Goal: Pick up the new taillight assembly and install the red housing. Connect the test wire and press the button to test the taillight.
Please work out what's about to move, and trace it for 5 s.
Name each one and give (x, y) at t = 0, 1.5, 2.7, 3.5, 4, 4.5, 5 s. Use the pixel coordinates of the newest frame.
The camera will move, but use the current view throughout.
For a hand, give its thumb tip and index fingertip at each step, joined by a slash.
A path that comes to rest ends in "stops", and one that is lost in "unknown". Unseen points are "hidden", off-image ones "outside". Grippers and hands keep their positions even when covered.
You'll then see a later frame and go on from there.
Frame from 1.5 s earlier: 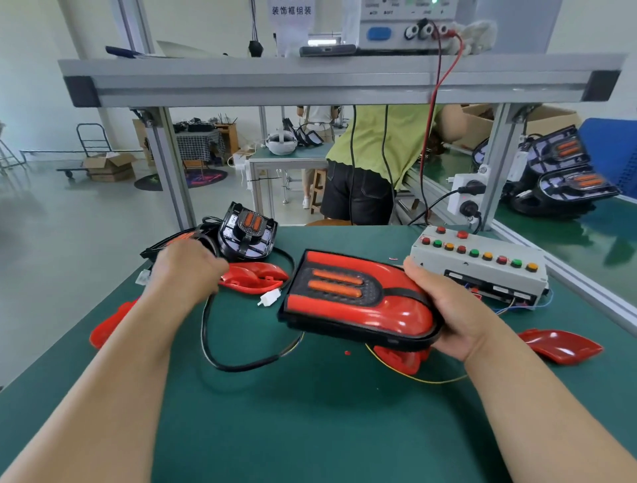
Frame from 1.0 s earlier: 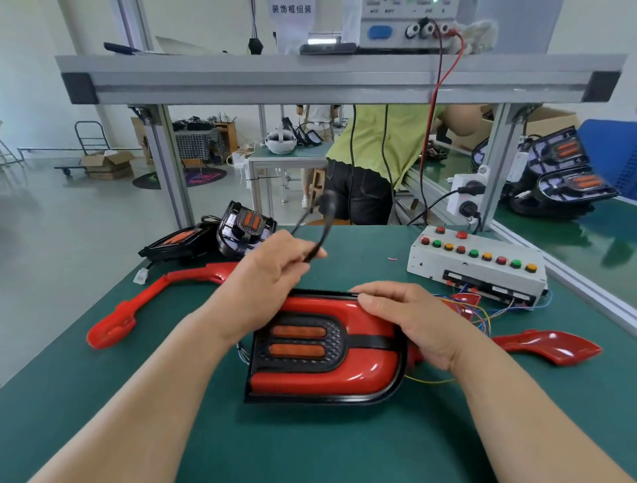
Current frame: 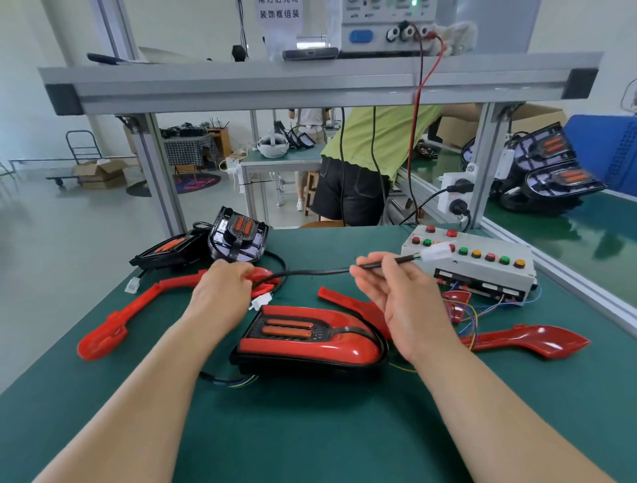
red and black taillight with cable: (311, 341) (359, 372) stops
test wires with white connector: hidden (402, 268) (350, 295) (349, 292) (348, 299) stops
left hand: (244, 276)/(260, 272) (331, 284)/(347, 279) (336, 296)/(340, 294) (339, 293)/(342, 293) (334, 300)/(341, 300) stops
right hand: (385, 256)/(367, 260) (403, 265)/(400, 258) (354, 301)/(351, 280) (354, 295)/(352, 296) (384, 265)/(398, 283) (384, 267)/(408, 272) (387, 271)/(406, 280)

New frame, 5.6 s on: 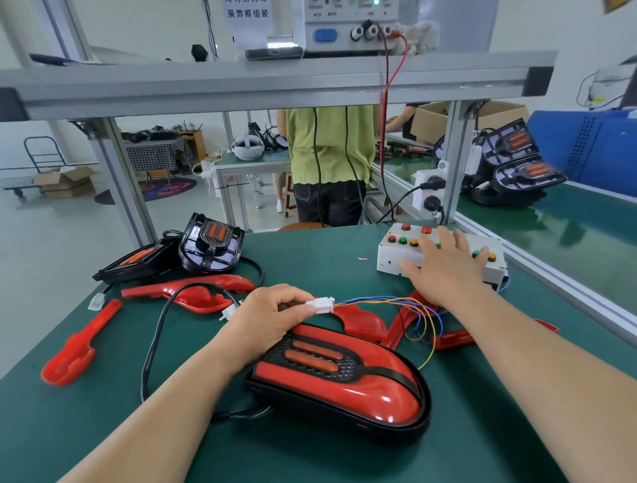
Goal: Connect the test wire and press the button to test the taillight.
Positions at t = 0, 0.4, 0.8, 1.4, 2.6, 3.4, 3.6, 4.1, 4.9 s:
left hand: (315, 307)/(323, 306) (314, 306)/(321, 306) (315, 307)/(319, 307) (320, 307)/(320, 308) (329, 307)/(323, 306) (327, 308)/(325, 306) (331, 307)/(326, 305) (317, 309)/(323, 307) (315, 305)/(322, 304)
right hand: (403, 258)/(421, 236) (398, 261)/(414, 232) (399, 264)/(409, 239) (398, 265)/(410, 236) (399, 266)/(410, 236) (402, 267)/(410, 236) (401, 269)/(410, 236) (404, 266)/(413, 232) (322, 309)/(325, 300)

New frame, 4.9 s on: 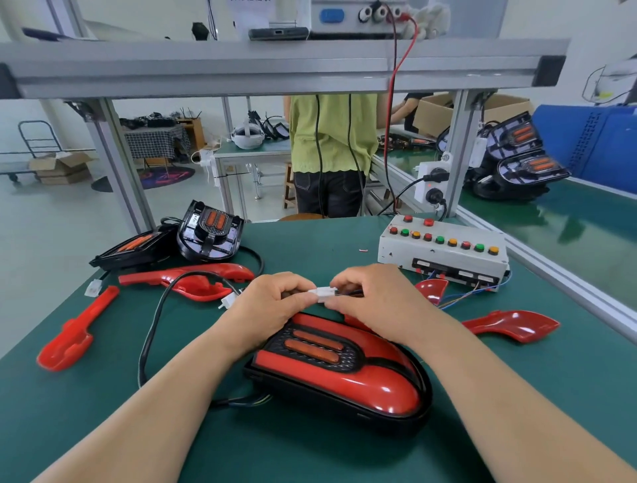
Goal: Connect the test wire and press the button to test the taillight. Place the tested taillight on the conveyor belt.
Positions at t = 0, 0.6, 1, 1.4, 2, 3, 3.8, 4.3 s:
red and black taillight with cable: (339, 367) (339, 367) (339, 367) (339, 367) (339, 367) (339, 367) (335, 390) (295, 262)
test wires with white connector: (328, 294) (327, 293) (327, 294) (329, 296) (333, 298) (362, 290) stops
left hand: (316, 294)/(323, 294) (323, 297)/(324, 298) (326, 298)/(328, 298) (327, 300)/(333, 299) (330, 304)/(335, 300) (289, 299)/(287, 303) (324, 350)/(312, 347) (271, 241)/(259, 254)
right hand: (322, 299)/(326, 290) (320, 299)/(324, 299) (323, 302)/(326, 299) (325, 303)/(326, 300) (328, 306)/(334, 309) (358, 300)/(365, 293) (340, 297)/(331, 294) (391, 226)/(369, 234)

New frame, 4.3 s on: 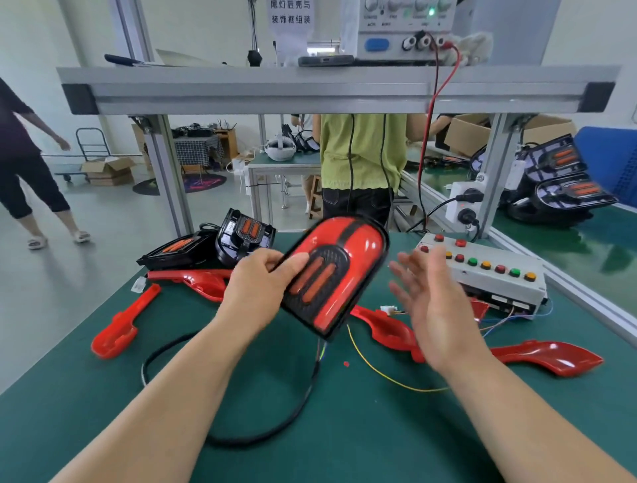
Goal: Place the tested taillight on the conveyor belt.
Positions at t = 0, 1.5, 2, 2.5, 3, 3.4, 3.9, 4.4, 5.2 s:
red and black taillight with cable: (330, 275) (401, 274) (356, 283) (423, 276) outside outside hidden hidden hidden
left hand: (306, 253)/(293, 264) (325, 249)/(353, 281) (329, 284)/(355, 289) (369, 276)/(399, 278) (553, 223)/(547, 227) outside unknown
right hand: (426, 246)/(402, 252) (414, 281)/(367, 262) (366, 274)/(350, 281) (429, 266)/(415, 259) outside outside unknown

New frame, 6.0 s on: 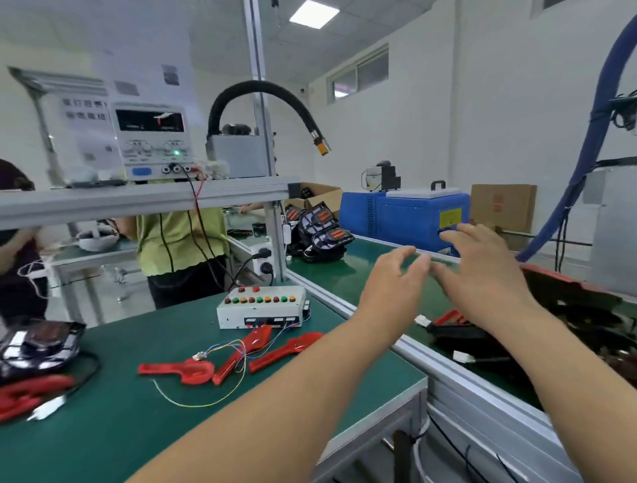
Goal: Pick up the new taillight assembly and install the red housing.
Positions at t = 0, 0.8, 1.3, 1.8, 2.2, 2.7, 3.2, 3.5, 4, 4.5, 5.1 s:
black taillight assembly with exposed white interior: (40, 349) (40, 349) (40, 349) (41, 345) (43, 343) (61, 341) (71, 346) (84, 355) (100, 368) (122, 381) (118, 406)
red spoon-shaped housing: (183, 370) (183, 370) (183, 370) (183, 370) (183, 370) (183, 370) (183, 370) (183, 370) (183, 370) (183, 370) (161, 359)
left hand: (423, 255)/(415, 246) (168, 295)/(171, 286) (81, 350)/(70, 350) (46, 391)/(32, 370) (27, 373)/(33, 366) (70, 354)/(80, 348) (72, 369)/(82, 362) (112, 375)/(114, 363) (150, 373)/(159, 377) (65, 354)/(60, 365) (59, 361)/(46, 395)
right hand: (430, 262)/(443, 232) (183, 305)/(185, 266) (136, 344)/(142, 309) (147, 357)/(148, 327) (140, 367)/(139, 341) (132, 376)/(130, 354) (134, 380)/(131, 366) (141, 379)/(132, 375) (165, 355)/(169, 365) (162, 370)/(171, 372) (185, 350)/(180, 347)

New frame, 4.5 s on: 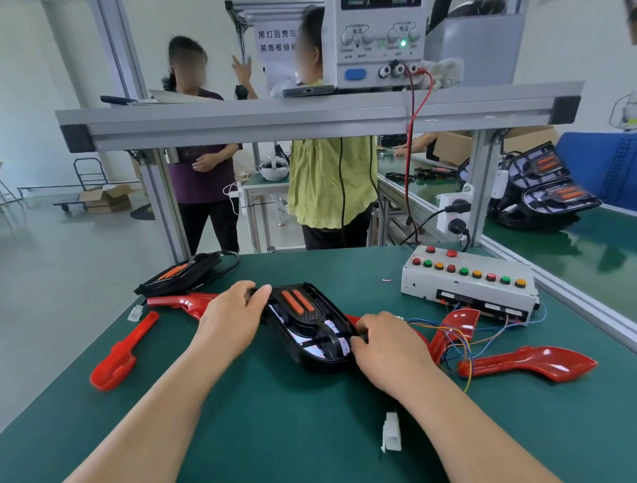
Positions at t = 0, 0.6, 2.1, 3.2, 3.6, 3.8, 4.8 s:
black taillight assembly with exposed white interior: (309, 325) (309, 356) (310, 358) (345, 302) (346, 311) (349, 306) (346, 302)
red spoon-shaped housing: (354, 322) (360, 323) (315, 301) (343, 322) (347, 331) (345, 319) (345, 322)
left hand: (266, 283)/(259, 290) (262, 290)/(251, 321) (269, 293)/(284, 301) (285, 296)/(300, 303) (295, 325)/(306, 306) (295, 319)/(305, 306) (298, 324)/(308, 311)
right hand: (351, 331)/(357, 333) (375, 313)/(369, 307) (356, 337)/(377, 362) (389, 280)/(368, 281) (383, 284)/(366, 284) (390, 284)/(370, 287) (384, 288)/(365, 284)

